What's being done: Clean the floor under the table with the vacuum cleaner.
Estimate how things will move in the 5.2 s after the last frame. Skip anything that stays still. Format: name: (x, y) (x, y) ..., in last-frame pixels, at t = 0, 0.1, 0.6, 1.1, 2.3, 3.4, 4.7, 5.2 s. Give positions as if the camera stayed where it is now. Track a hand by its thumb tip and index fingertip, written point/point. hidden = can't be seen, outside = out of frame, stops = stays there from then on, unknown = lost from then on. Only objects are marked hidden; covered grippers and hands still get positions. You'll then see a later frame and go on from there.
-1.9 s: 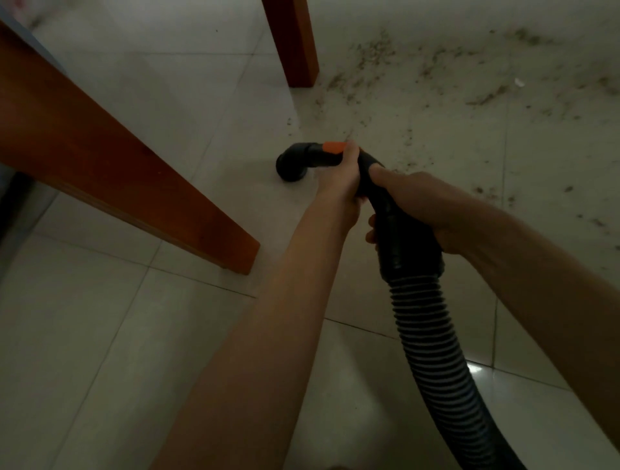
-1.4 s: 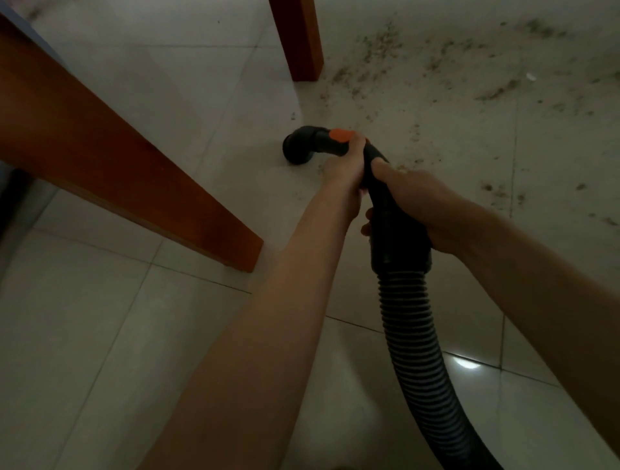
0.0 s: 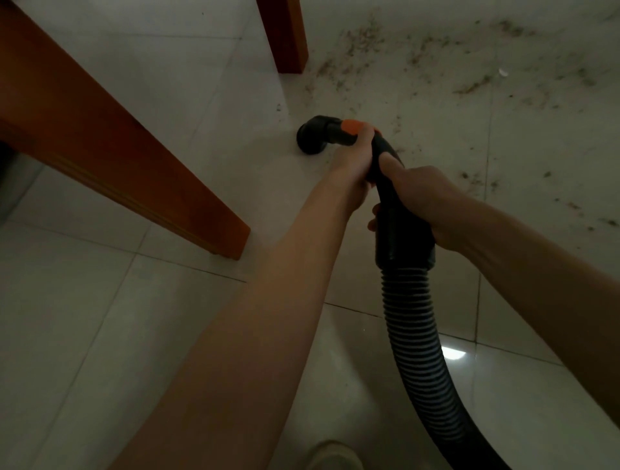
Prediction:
black vacuum hose with orange-collared handle and nozzle: (403, 238) (405, 249) (455, 302) (430, 253) (357, 360) (346, 315) (389, 253) (382, 335)
left hand: (369, 125)/(373, 150) (368, 136)/(371, 158) (390, 170)/(401, 190) (400, 133)/(401, 160) (366, 192)/(383, 220) (385, 163)/(391, 203) (427, 118)/(436, 159) (424, 174)/(430, 216)
right hand: (375, 158)/(378, 190) (372, 167)/(376, 202) (407, 207)/(409, 247) (407, 164)/(401, 203) (372, 237)/(354, 273) (391, 197)/(357, 227) (439, 148)/(403, 179) (428, 215)/(391, 241)

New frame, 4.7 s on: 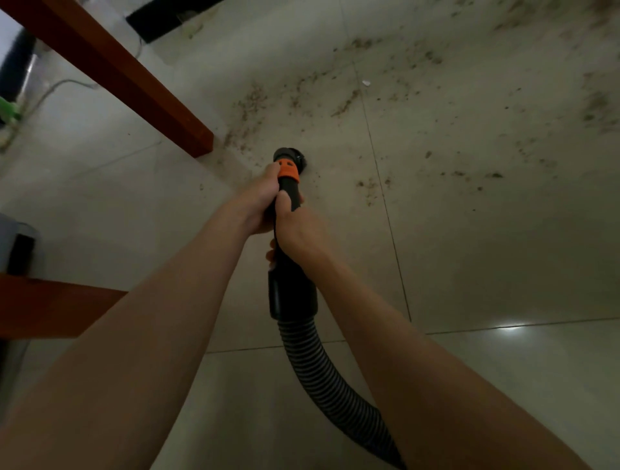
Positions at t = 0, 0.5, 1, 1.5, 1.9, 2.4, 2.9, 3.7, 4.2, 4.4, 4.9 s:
black vacuum hose with orange-collared handle and nozzle: (292, 289) (299, 367) (299, 384) (296, 322) (300, 275) (301, 305) (312, 295) (304, 314) (302, 345) (307, 344) (290, 375)
left hand: (279, 166)/(301, 194) (286, 215)/(309, 245) (301, 218)/(322, 250) (312, 181)/(328, 216) (305, 148)/(323, 184) (318, 167)/(328, 201) (348, 158)/(355, 195) (335, 169)/(343, 206) (346, 190)/(353, 225) (359, 187)/(365, 224) (326, 217)/(336, 253)
right hand: (283, 192)/(277, 223) (286, 254)/(281, 281) (297, 264)/(285, 292) (306, 214)/(289, 243) (306, 179)/(294, 204) (311, 204)/(293, 234) (340, 191)/(318, 218) (327, 205)/(309, 234) (335, 231)/(313, 256) (348, 230)/(323, 254) (315, 257)/(293, 281)

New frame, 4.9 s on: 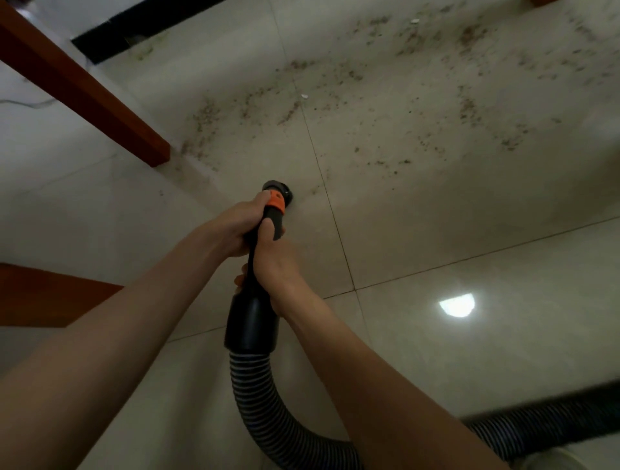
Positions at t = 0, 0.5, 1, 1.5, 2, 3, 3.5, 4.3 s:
black vacuum hose with orange-collared handle and nozzle: (252, 320) (266, 317) (283, 297) (293, 262) (302, 227) (323, 313) (334, 289) (339, 239)
left hand: (272, 193)/(283, 222) (306, 185)/(312, 214) (324, 170)/(329, 201) (322, 144)/(325, 171) (323, 119)/(330, 145) (358, 175)/(358, 205) (364, 159)/(362, 188) (359, 122)/(359, 150)
right hand: (264, 219)/(249, 245) (296, 215)/(274, 241) (316, 199)/(291, 224) (314, 170)/(298, 195) (316, 143)/(299, 169) (351, 208)/(331, 240) (357, 190)/(336, 222) (355, 148)/(336, 178)

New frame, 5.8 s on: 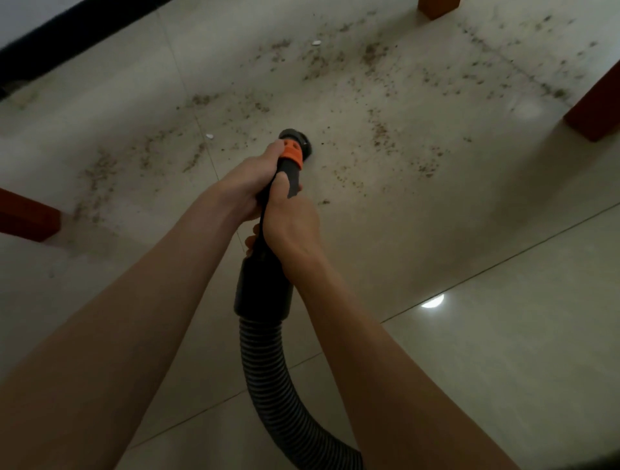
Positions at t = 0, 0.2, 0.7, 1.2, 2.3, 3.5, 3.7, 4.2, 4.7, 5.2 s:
black vacuum hose with orange-collared handle and nozzle: (263, 287) (269, 274) (262, 304) (249, 370) (282, 326) (252, 418) (257, 411) (273, 393) (243, 459) (264, 463)
left hand: (285, 142)/(290, 174) (276, 138)/(283, 169) (270, 157)/(281, 190) (265, 202)/(273, 234) (304, 173)/(307, 199) (286, 233)/(292, 261) (287, 232)/(294, 260) (317, 220)/(322, 252) (278, 261)/(283, 291) (307, 257)/(313, 293)
right hand: (275, 175)/(260, 208) (273, 171)/(259, 200) (261, 192)/(249, 227) (252, 243)/(235, 279) (294, 214)/(275, 245) (268, 286)/(244, 316) (268, 282)/(240, 311) (298, 267)/(265, 299) (255, 314)/(231, 338) (287, 316)/(254, 346)

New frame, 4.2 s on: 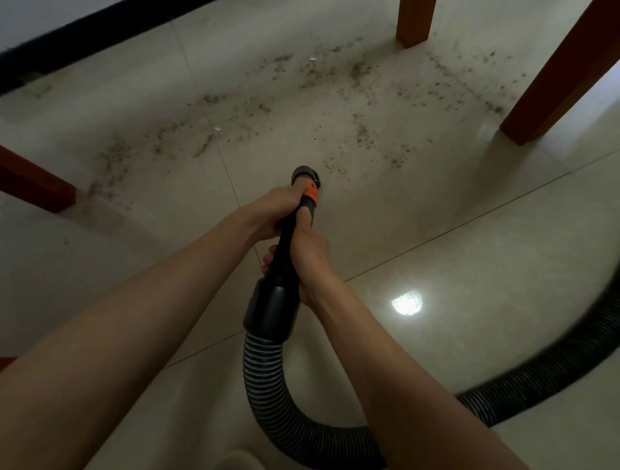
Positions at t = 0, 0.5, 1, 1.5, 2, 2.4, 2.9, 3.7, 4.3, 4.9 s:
black vacuum hose with orange-collared handle and nozzle: (272, 306) (249, 348) (265, 350) (286, 321) (301, 305) (286, 280) (274, 266) (284, 239) (285, 216) (295, 197)
left hand: (310, 182)/(313, 206) (280, 209)/(283, 232) (302, 206)/(306, 233) (321, 187)/(321, 212) (351, 170)/(348, 201) (337, 156)/(332, 190) (324, 147)/(318, 177) (324, 127)/(321, 151) (319, 111)/(320, 144) (328, 97)/(327, 130)
right hand: (296, 209)/(270, 236) (263, 239)/(243, 263) (287, 240)/(261, 267) (307, 214)/(281, 243) (337, 203)/(308, 231) (327, 185)/(302, 208) (310, 172)/(284, 195) (309, 162)/(288, 195) (310, 140)/(292, 173) (320, 125)/(303, 155)

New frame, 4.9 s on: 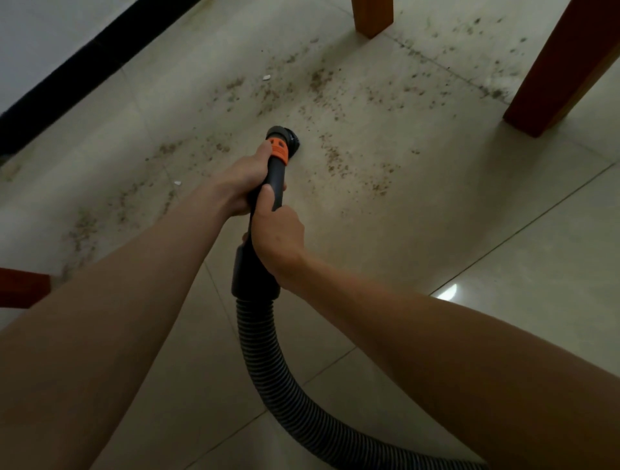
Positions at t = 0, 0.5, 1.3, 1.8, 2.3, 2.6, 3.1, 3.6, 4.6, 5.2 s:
black vacuum hose with orange-collared handle and nozzle: (255, 271) (260, 340) (267, 383) (269, 339) (276, 293) (288, 266) (288, 325) (271, 401) (298, 295) (294, 328)
left hand: (270, 139)/(282, 174) (282, 184)/(290, 218) (305, 207)/(309, 242) (309, 178)/(311, 212) (316, 146)/(314, 180) (316, 131)/(319, 162) (311, 172)/(321, 207) (315, 220)/(321, 254) (336, 147)/(333, 179) (325, 170)/(333, 201)
right hand: (261, 184)/(255, 217) (269, 237)/(264, 270) (291, 267)/(278, 296) (294, 233)/(282, 266) (300, 196)/(288, 232) (306, 177)/(289, 213) (299, 226)/(284, 260) (301, 278)/(292, 304) (322, 192)/(306, 229) (310, 235)/(292, 264)

